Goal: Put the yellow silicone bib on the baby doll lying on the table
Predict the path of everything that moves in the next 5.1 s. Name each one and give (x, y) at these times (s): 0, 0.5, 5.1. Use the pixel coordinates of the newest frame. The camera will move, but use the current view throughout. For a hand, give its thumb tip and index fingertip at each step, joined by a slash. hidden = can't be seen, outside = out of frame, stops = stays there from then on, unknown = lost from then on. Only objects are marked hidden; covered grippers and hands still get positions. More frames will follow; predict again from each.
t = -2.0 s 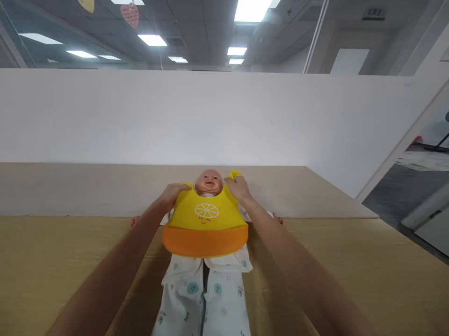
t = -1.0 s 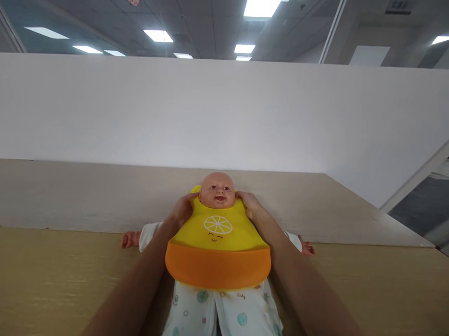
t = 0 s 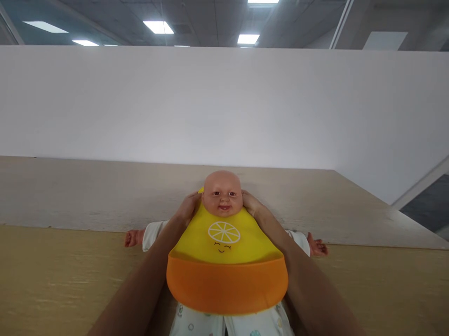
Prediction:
left hand: (209, 197)/(214, 196) (210, 203)/(210, 191) (203, 200)/(195, 208)

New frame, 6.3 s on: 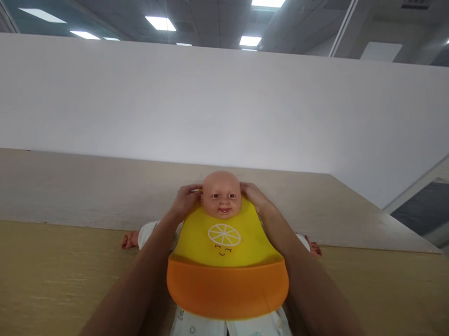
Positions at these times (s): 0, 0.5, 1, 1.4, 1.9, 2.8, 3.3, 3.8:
yellow and orange silicone bib: (226, 257) (223, 255) (222, 250) (221, 247) (221, 242) (220, 234) stops
baby doll in white pajamas: (227, 324) (225, 321) (224, 312) (221, 304) (220, 285) stops
left hand: (204, 196)/(210, 190) (206, 195)/(210, 197) (204, 196)/(207, 202) (204, 197)/(207, 201) (200, 219)/(201, 222) (179, 210)/(183, 202) (162, 237)/(169, 227) outside/(175, 303)
right hand: (234, 191)/(226, 189) (237, 197)/(231, 197) (239, 202)/(231, 201) (239, 202)/(232, 201) (259, 231)/(251, 219) (265, 217)/(262, 205) (282, 245)/(275, 234) outside/(270, 297)

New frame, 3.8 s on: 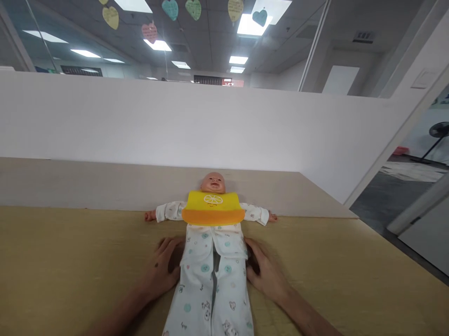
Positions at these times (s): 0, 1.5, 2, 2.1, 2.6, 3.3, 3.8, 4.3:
left hand: (175, 264)/(185, 243) outside unknown
right hand: (251, 264)/(243, 241) (243, 260)/(245, 248) (245, 258)/(245, 249) (244, 259)/(245, 249) (246, 258)/(243, 247) (237, 257)/(242, 244) (238, 258)/(240, 246) (243, 261)/(242, 247)

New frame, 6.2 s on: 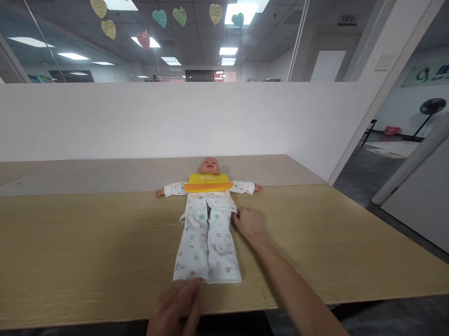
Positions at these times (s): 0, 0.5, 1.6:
yellow and orange silicone bib: (209, 182) (209, 182) (210, 202)
baby doll in white pajamas: (209, 201) (209, 201) (212, 228)
left hand: (194, 300)/(204, 285) (178, 188)/(179, 188) (195, 174)/(202, 171)
right hand: (235, 214)/(239, 217) (249, 200)/(248, 205) (223, 171)/(220, 171)

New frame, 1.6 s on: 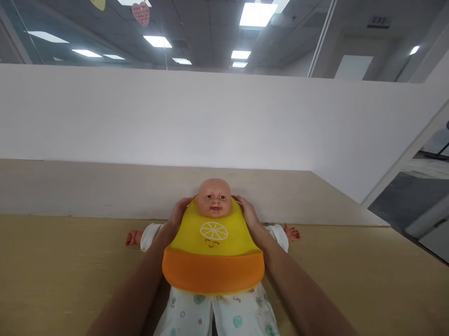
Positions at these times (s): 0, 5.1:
yellow and orange silicone bib: (213, 246) outside
baby doll in white pajamas: (214, 300) outside
left hand: (195, 202)/(205, 196) (174, 292)/(182, 264)

